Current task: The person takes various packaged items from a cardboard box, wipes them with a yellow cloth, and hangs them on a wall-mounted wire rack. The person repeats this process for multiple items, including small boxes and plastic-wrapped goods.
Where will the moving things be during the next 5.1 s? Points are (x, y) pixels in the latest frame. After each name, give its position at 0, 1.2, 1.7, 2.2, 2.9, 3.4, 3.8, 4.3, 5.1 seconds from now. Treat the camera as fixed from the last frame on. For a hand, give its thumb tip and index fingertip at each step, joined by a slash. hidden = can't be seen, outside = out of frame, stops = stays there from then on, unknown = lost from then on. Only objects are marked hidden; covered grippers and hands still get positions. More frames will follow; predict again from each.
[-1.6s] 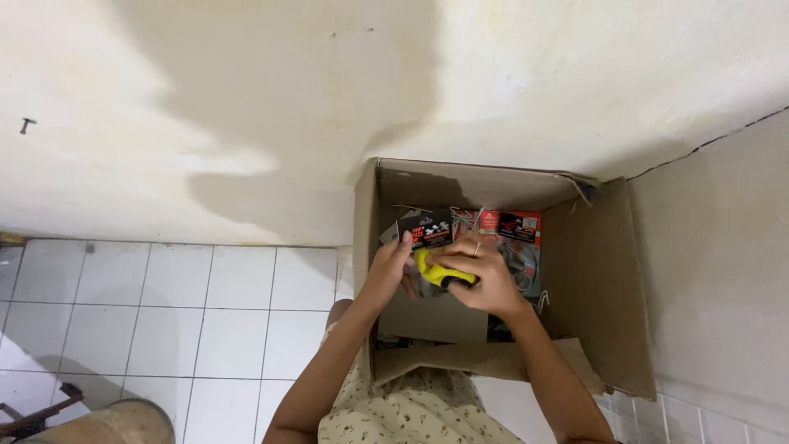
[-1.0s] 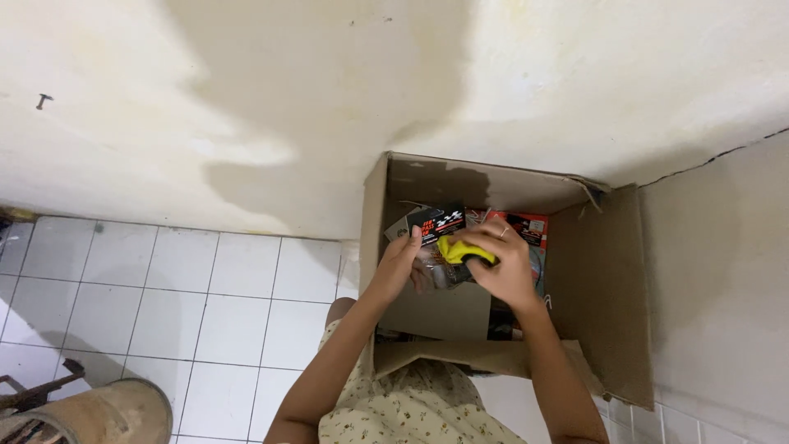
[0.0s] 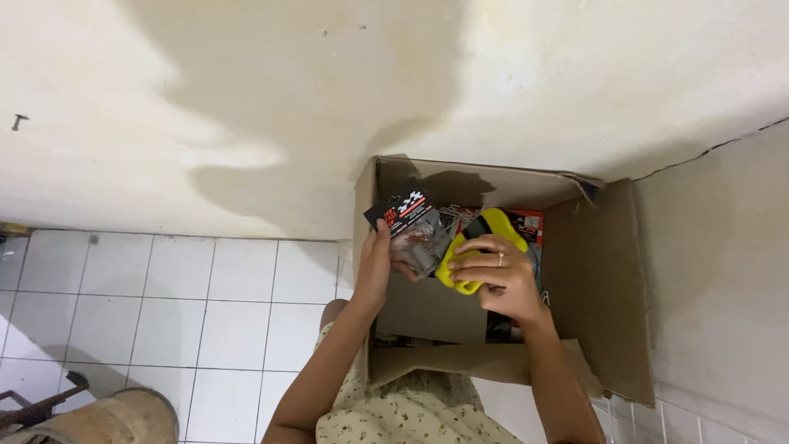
yellow and black cloth: (478, 248) (475, 269) (457, 257) (444, 258) (435, 259) (442, 259) (442, 265) (452, 262) (428, 278)
clear parts packet with black header card: (413, 233) (427, 241) (424, 245) (430, 248) (427, 265) (425, 266) (424, 270) (425, 269) (433, 246)
left hand: (380, 220)/(402, 224) (446, 245)/(408, 209) (428, 209)/(422, 214) (409, 216)/(431, 238) (413, 209)/(419, 224) (417, 214)/(427, 226) (417, 230)/(436, 237) (423, 225)/(437, 235) (408, 223)/(435, 239)
right hand: (480, 275)/(451, 281) (450, 268)/(456, 237) (457, 260)/(456, 238) (450, 266)/(437, 252) (442, 259)/(439, 237) (436, 269)/(437, 236) (435, 268)/(429, 239) (447, 266)/(445, 240) (426, 282)/(417, 260)

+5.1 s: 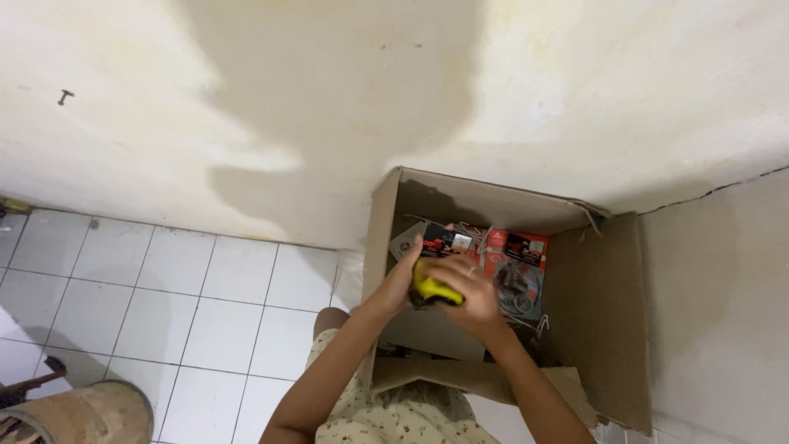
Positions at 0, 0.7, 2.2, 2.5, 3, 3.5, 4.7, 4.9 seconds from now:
yellow and black cloth: (434, 287) (474, 274) (477, 276) (473, 277) (467, 277) (459, 284) (468, 268) (456, 279)
clear parts packet with black header card: (440, 258) (431, 258) (437, 274) (436, 278) (437, 279) (435, 279) (440, 285) (437, 270)
left hand: (419, 232)/(441, 252) (408, 226)/(419, 236) (437, 237)/(439, 246) (416, 239)/(425, 252) (443, 251)/(454, 239) (442, 236)/(438, 240) (443, 237)/(431, 250) (432, 232)/(445, 233)
right hand: (431, 292)/(425, 268) (470, 277)/(471, 258) (474, 268)/(477, 243) (469, 269)/(472, 246) (462, 275)/(463, 250) (448, 283)/(454, 263) (463, 269)/(467, 245) (453, 279)/(455, 257)

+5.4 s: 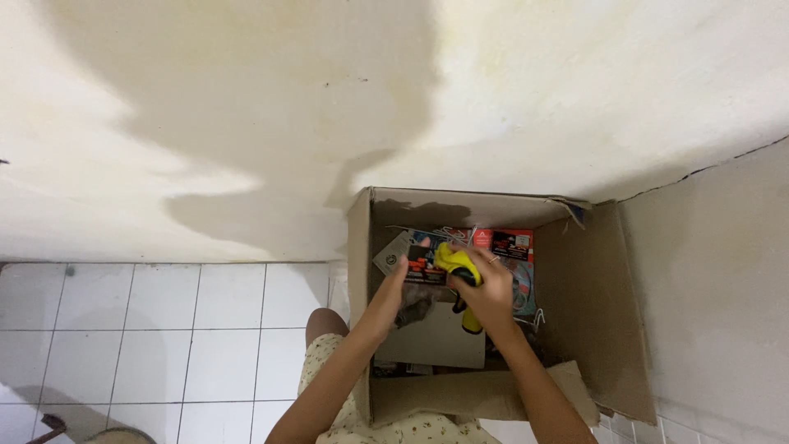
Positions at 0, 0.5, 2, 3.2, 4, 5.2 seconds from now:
yellow and black cloth: (460, 271) (441, 280) (482, 316) stops
clear parts packet with black header card: (422, 282) (413, 265) (414, 271) outside outside outside
left hand: (422, 236)/(415, 252) (384, 235)/(396, 236) (397, 252)/(406, 238) (452, 370)/(456, 376) outside outside
right hand: (449, 275)/(448, 250) (437, 292)/(433, 267) (428, 298)/(433, 249) outside outside outside

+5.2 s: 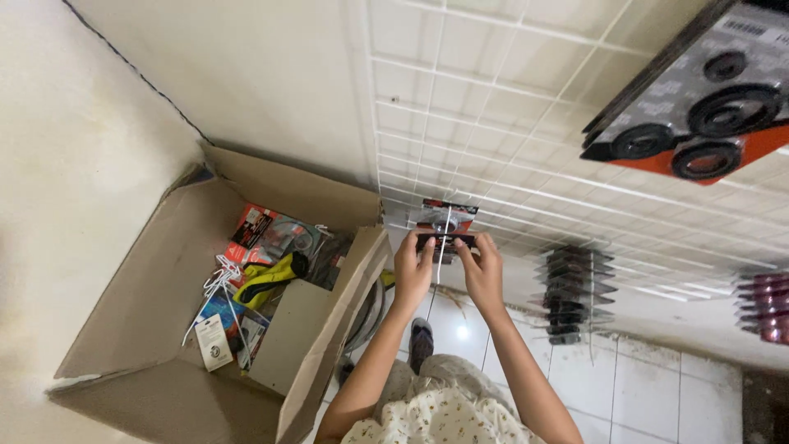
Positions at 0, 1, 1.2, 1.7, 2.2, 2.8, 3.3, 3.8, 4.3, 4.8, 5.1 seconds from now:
yellow and black cloth: (270, 280) (270, 280) (270, 280) (270, 280) (248, 283) (256, 218) (315, 227) (299, 233) (250, 280) (274, 270) (211, 230)
clear parts packet with black header card: (445, 243) (457, 204) (457, 204) (457, 204) (457, 204) (457, 204) (457, 204) (457, 204) hidden hidden hidden
clear packet with black header card and metal part: (264, 232) (264, 232) (264, 232) (264, 232) (264, 232) (264, 232) (255, 208) (235, 239) (140, 289) (129, 307) (115, 310)
left hand: (431, 238)/(434, 234) (397, 331)/(405, 328) (311, 376)/(322, 364) (135, 392)/(155, 374) (80, 317)/(94, 304) (81, 314)/(93, 302) (90, 314)/(103, 303) (104, 314)/(116, 307) (103, 315)/(121, 310) (97, 314)/(115, 310) (94, 321)/(85, 304)
right hand: (458, 241)/(456, 240) (460, 264)/(474, 240) (449, 256)/(480, 221) (390, 286)/(393, 285) (221, 284)/(219, 284) (220, 225)/(216, 216) (254, 216)/(266, 195) (230, 231)/(230, 224) (145, 290)/(159, 270) (214, 297)/(209, 300) (154, 235)/(143, 222)

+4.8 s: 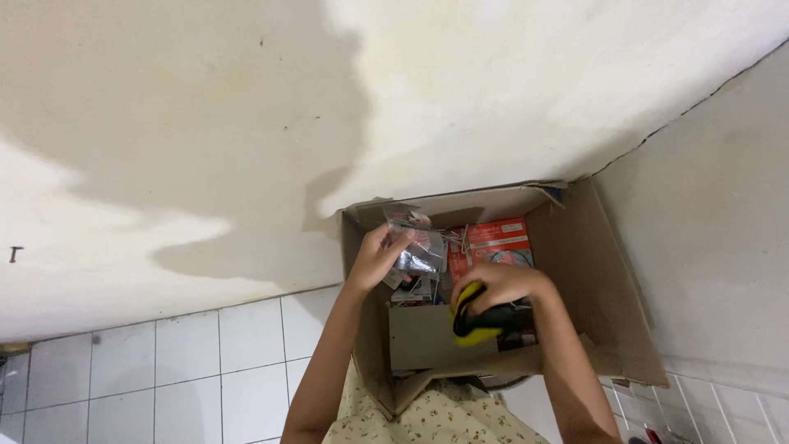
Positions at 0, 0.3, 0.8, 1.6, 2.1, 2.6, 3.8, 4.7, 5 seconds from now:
yellow and black cloth: (481, 316) (491, 246) (436, 236) (437, 239) (451, 239) (460, 244) (437, 257) (446, 264) (438, 280)
clear packet with black header card and metal part: (417, 243) (416, 240) (409, 240) (414, 247) (426, 256) (423, 257) (417, 255) (406, 245) (409, 248)
left hand: (412, 234)/(414, 238) (412, 241)/(416, 220) (419, 252)/(431, 228) (416, 259)/(421, 223) (423, 259)/(431, 223) (419, 247)/(428, 223) (403, 235)/(418, 217) (384, 222)/(409, 231) (384, 225)/(406, 217)
right hand: (471, 316)/(456, 304) (506, 241)/(505, 219) (435, 244)/(456, 250) (442, 247)/(438, 216) (446, 250)/(451, 218) (450, 243)/(456, 227) (427, 258)/(432, 241) (435, 266)/(439, 248) (429, 288)/(427, 270)

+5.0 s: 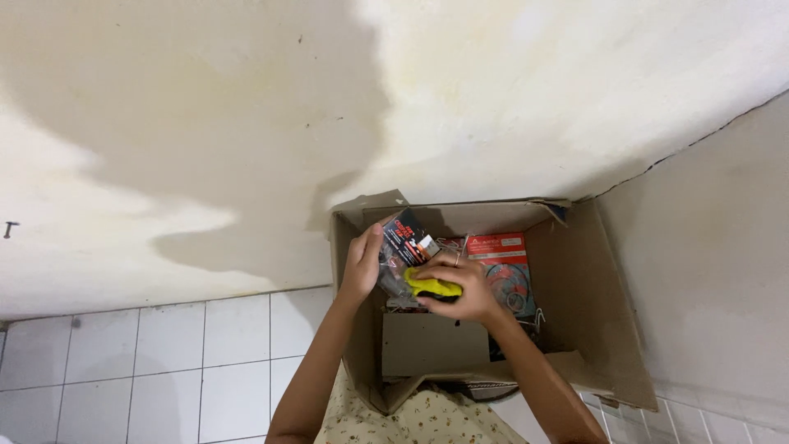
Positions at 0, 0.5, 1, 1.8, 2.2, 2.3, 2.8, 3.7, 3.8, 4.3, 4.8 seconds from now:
yellow and black cloth: (432, 285) (435, 271) (446, 255) (426, 285) (421, 289) (435, 271) (448, 271) (446, 284) (442, 286) (437, 257) (413, 288)
clear packet with black header card and metal part: (403, 252) (418, 243) (418, 241) (422, 244) (417, 244) (408, 241) (396, 235) (394, 240) (393, 244) (403, 244) (412, 248)
left hand: (379, 228)/(402, 220) (402, 240)/(416, 229) (399, 237)/(411, 223) (399, 237)/(411, 217) (390, 235)/(401, 216) (380, 233)/(391, 216) (366, 230)/(379, 210) (400, 240)/(369, 205) (390, 221)/(370, 210) (400, 225)/(425, 241) (399, 239)/(412, 249)
right hand: (421, 293)/(420, 275) (424, 282)/(422, 264) (431, 257)/(435, 240) (415, 289)/(414, 273) (412, 294)/(409, 278) (424, 278)/(424, 261) (432, 259)/(426, 246) (439, 270)/(432, 251) (435, 274)/(425, 259) (425, 255)/(429, 235) (401, 300)/(403, 280)

